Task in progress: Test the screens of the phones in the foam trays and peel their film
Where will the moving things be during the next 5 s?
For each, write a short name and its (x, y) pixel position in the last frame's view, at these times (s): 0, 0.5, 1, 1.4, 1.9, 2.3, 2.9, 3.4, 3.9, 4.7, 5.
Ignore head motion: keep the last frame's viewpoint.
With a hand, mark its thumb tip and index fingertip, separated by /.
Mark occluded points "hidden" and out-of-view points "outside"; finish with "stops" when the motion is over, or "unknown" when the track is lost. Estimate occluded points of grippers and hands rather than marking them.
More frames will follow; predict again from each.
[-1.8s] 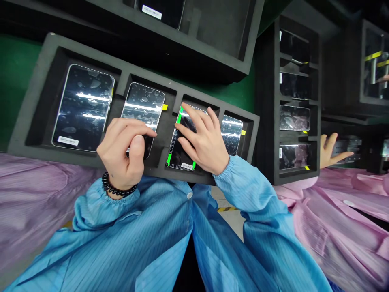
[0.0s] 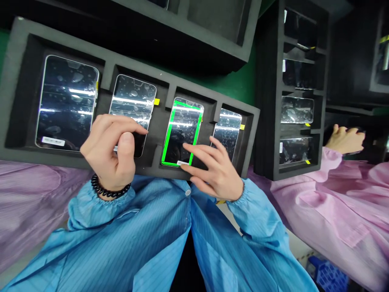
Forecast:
left hand: (128, 134)/(146, 134) (129, 133)/(147, 133) (130, 133)/(147, 132) (129, 133)/(147, 133) (129, 131)/(147, 133) (129, 132)/(148, 132) (129, 132)/(147, 134) (130, 131)/(148, 133) (130, 132)/(147, 134) (142, 134)/(154, 133) (142, 133)/(154, 131)
right hand: (192, 175)/(185, 167) (197, 176)/(192, 170) (179, 181)/(172, 167) (201, 178)/(192, 171) (194, 177)/(188, 168) (187, 179)/(180, 166) (194, 180)/(187, 169) (202, 178)/(192, 168) (204, 177)/(195, 168) (251, 126)/(244, 118) (245, 130)/(239, 122)

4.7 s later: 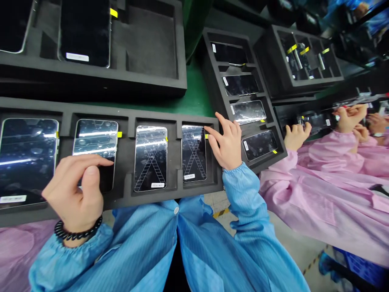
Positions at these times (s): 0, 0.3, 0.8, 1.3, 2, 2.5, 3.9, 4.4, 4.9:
left hand: (97, 169)/(113, 165) (97, 169)/(113, 163) (97, 168)/(112, 162) (94, 168)/(111, 162) (94, 169)/(112, 162) (93, 169)/(109, 163) (93, 171)/(110, 161) (91, 168)/(109, 167) (88, 170)/(107, 168)
right hand: (209, 135)/(204, 128) (205, 138)/(201, 133) (201, 150)/(197, 147) (194, 175)/(188, 169) (194, 186)/(184, 186) (188, 135)/(182, 128) (214, 189)/(205, 184) (176, 148)/(170, 141) (164, 141)/(163, 135)

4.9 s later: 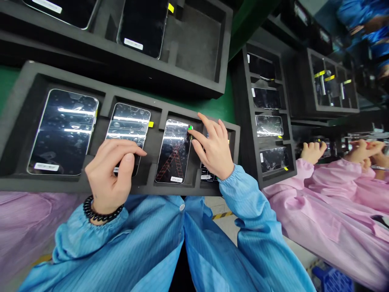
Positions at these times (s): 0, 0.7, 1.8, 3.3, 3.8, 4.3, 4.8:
left hand: (130, 154)/(144, 156) (129, 153)/(142, 155) (129, 154)/(143, 156) (132, 152)/(145, 156) (138, 152)/(147, 155) (179, 157)/(186, 143) (179, 155)/(187, 139)
right hand: (192, 140)/(189, 133) (173, 171)/(169, 162) (170, 131)/(168, 122) (188, 194)/(182, 186) (236, 166)/(245, 150) (228, 166)/(226, 152) (227, 165)/(226, 150)

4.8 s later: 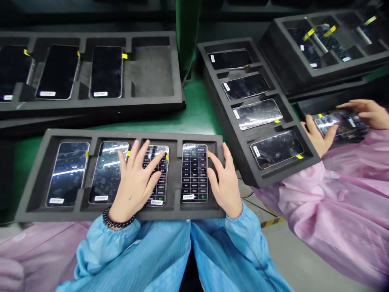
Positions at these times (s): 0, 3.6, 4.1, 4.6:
left hand: (156, 169)/(162, 152) (123, 177)/(132, 170) (123, 175)/(132, 170) (137, 192)/(145, 177)

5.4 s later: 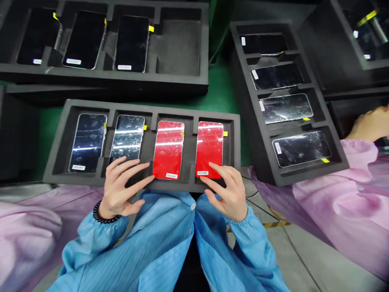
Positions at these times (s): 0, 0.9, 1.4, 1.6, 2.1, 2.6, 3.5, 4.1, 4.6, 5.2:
smartphone with yellow tab: (168, 150) (168, 150) (168, 150) (168, 150) (168, 150) (169, 153) (177, 173) (193, 204) (192, 210) (205, 208)
clear protective film: hidden hidden hidden hidden hidden hidden (178, 175) (195, 214) (196, 223) (208, 215)
left hand: (143, 199)/(155, 177) (151, 201)/(160, 173) (151, 202)/(159, 170) (150, 202)/(157, 170) (149, 204)/(158, 171) (172, 132)/(173, 127) (177, 154)/(174, 135) (193, 192)/(192, 171) (184, 192)/(196, 169) (199, 185)/(212, 166)
right hand: (208, 185)/(201, 178) (203, 187)/(199, 172) (205, 187)/(200, 171) (206, 186)/(204, 166) (205, 188)/(203, 168) (219, 159)/(211, 146) (208, 169)/(218, 173) (194, 273)/(194, 239) outside/(209, 250) (219, 237)/(215, 230)

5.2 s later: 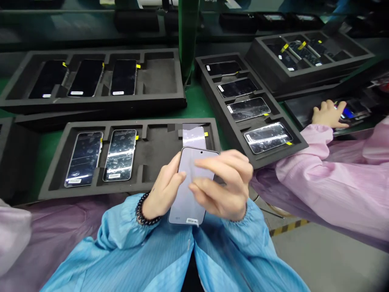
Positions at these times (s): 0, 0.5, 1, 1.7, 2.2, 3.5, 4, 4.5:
smartphone with yellow tab: (191, 187) (192, 188) (187, 184) (184, 182) (154, 150) (162, 147) stops
smartphone with yellow tab: (194, 138) (194, 138) (194, 138) (194, 138) (194, 138) (194, 138) (203, 151) (205, 161)
clear protective film: (191, 187) (185, 190) (144, 178) (141, 164) hidden hidden hidden hidden
left hand: (184, 169)/(194, 154) (185, 166)/(195, 149) (179, 165)/(190, 148) (182, 163)/(193, 152) (146, 141)/(149, 141) (192, 139)/(193, 135) (196, 128)/(198, 132) (193, 144)/(197, 135)
right hand: (194, 187)/(195, 191) (213, 143)/(191, 151) (206, 143)/(186, 152) (201, 139)/(186, 146) (221, 143)/(214, 147) (213, 143)/(212, 149) (218, 142)/(217, 149) (226, 162)/(221, 166)

